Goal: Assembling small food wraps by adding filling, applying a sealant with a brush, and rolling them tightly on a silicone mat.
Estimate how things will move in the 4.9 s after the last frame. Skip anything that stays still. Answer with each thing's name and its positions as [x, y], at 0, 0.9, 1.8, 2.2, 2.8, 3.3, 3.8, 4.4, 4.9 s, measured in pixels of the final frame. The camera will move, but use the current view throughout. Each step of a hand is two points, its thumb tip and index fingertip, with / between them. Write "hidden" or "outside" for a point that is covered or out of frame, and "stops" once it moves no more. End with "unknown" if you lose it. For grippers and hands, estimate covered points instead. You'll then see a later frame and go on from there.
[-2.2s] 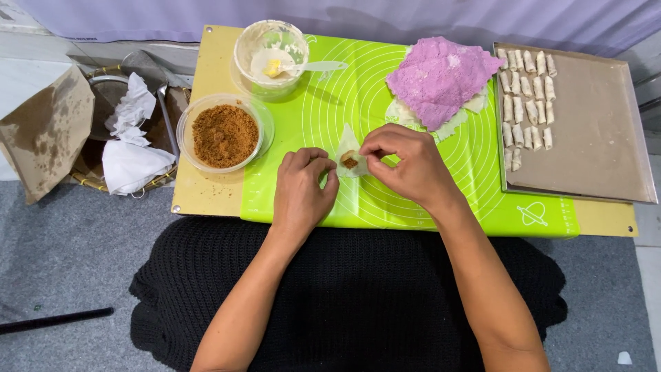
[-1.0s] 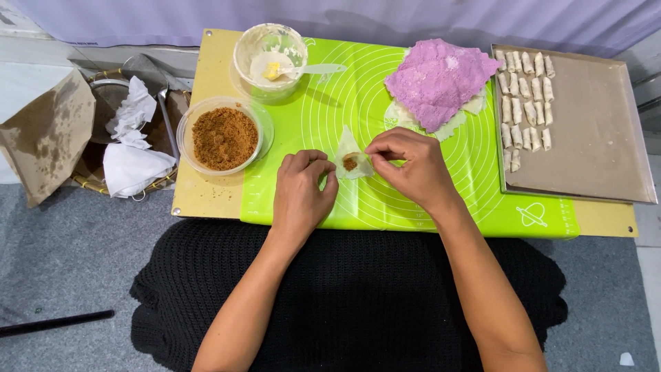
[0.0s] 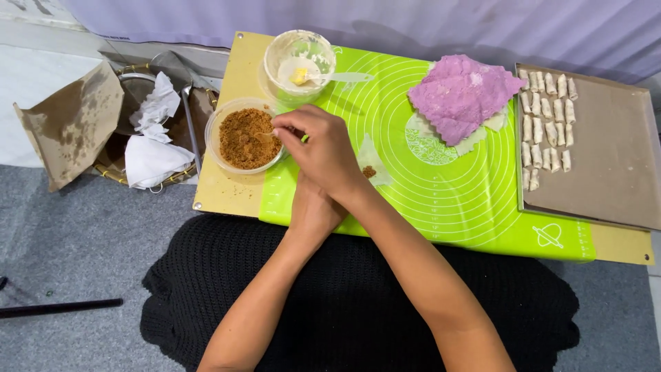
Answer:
yellow silicone brush with clear handle: [330, 76] [329, 74] [361, 74] [375, 79] [371, 61] [367, 66] [379, 76] [374, 62] [425, 125]
right hand: [277, 129]/[266, 123] [342, 75]/[350, 58] [388, 70]/[387, 62] [403, 72]/[400, 66] [415, 51]/[411, 49] [402, 56]/[401, 45] [418, 65]/[414, 52] [412, 50]/[415, 44] [467, 117]/[476, 101]

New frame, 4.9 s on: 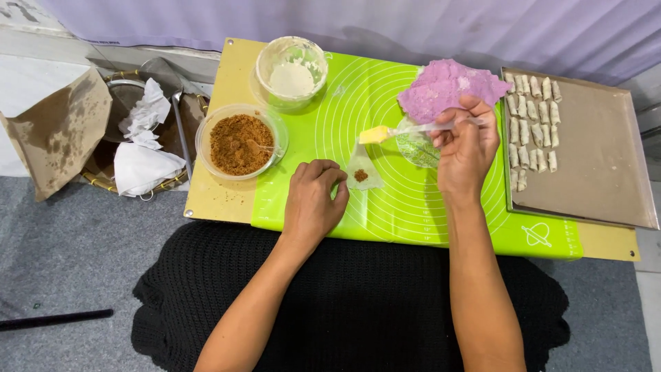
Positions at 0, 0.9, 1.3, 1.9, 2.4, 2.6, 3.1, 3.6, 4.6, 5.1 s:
right hand: [456, 120]/[463, 104] [442, 113]/[445, 95] [442, 115]/[445, 97] [443, 112]/[446, 94] [444, 111]/[446, 94] [439, 111]/[441, 94] [440, 110]/[440, 93] [441, 109]/[443, 92] [443, 106]/[444, 88] [444, 106]/[445, 87]

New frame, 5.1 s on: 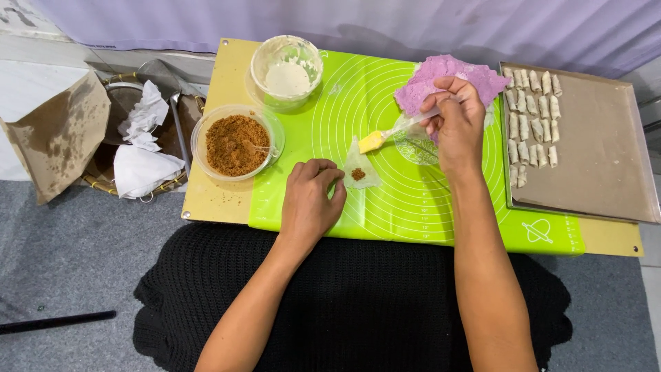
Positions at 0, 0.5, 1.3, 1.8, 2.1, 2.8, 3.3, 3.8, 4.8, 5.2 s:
yellow silicone brush with clear handle: [410, 122] [409, 121] [400, 124] [397, 124] [400, 121] [403, 121] stops
right hand: [440, 103]/[441, 84] [441, 99]/[439, 81] [431, 103]/[429, 86] [427, 100]/[426, 85] [435, 86]/[434, 83] [437, 85]/[435, 88] [442, 84]/[440, 86] stops

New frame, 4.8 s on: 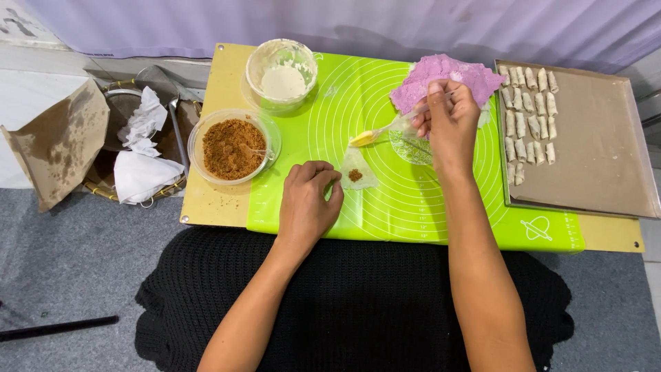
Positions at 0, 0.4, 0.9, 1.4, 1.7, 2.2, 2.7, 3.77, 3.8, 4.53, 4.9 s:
yellow silicone brush with clear handle: [399, 120] [402, 120] [394, 127] [390, 126] [391, 126] [395, 128] [404, 125] [395, 124] [394, 126] [356, 69] [324, 81]
right hand: [435, 86]/[431, 86] [438, 86]/[434, 86] [425, 92]/[422, 94] [421, 90]/[418, 91] [424, 89]/[421, 91] [430, 92]/[427, 93] [439, 91]/[436, 91] [431, 89]/[427, 90] [428, 89]/[425, 90] [395, 62]/[396, 57] [338, 69]/[338, 65]

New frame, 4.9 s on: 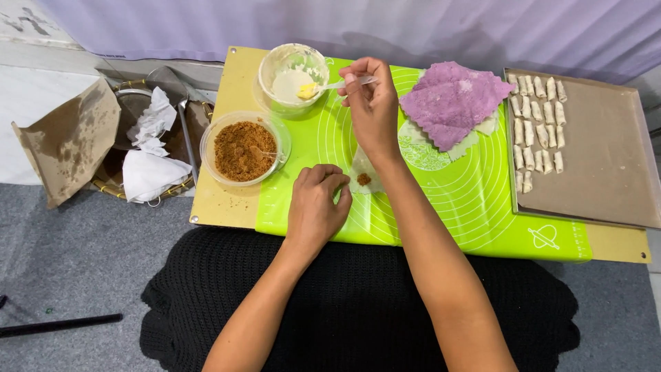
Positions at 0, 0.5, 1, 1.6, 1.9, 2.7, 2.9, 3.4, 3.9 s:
right hand: [351, 74]/[351, 70] [375, 87]/[384, 71] [400, 141]/[391, 144] [389, 176]/[387, 174] [378, 192]/[372, 188] [379, 197]/[366, 190] [380, 198]/[366, 192] stops

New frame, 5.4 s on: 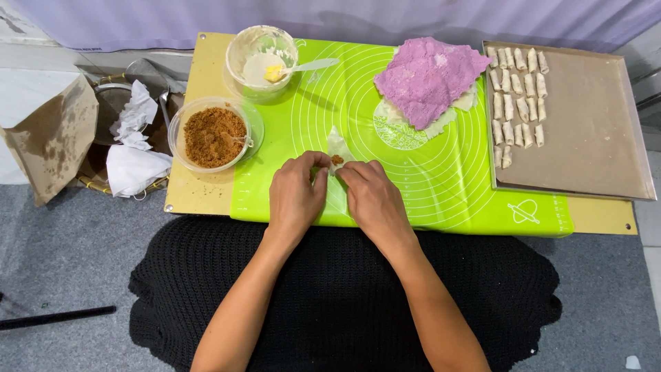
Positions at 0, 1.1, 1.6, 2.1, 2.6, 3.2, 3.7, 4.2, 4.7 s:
right hand: [353, 182]/[337, 177] [353, 180]/[334, 169] [352, 180]/[334, 169] [355, 179]/[334, 168] [351, 180]/[335, 171] [357, 170]/[363, 168] [359, 169]/[364, 169] [347, 165]/[348, 166] [349, 164]/[341, 158]

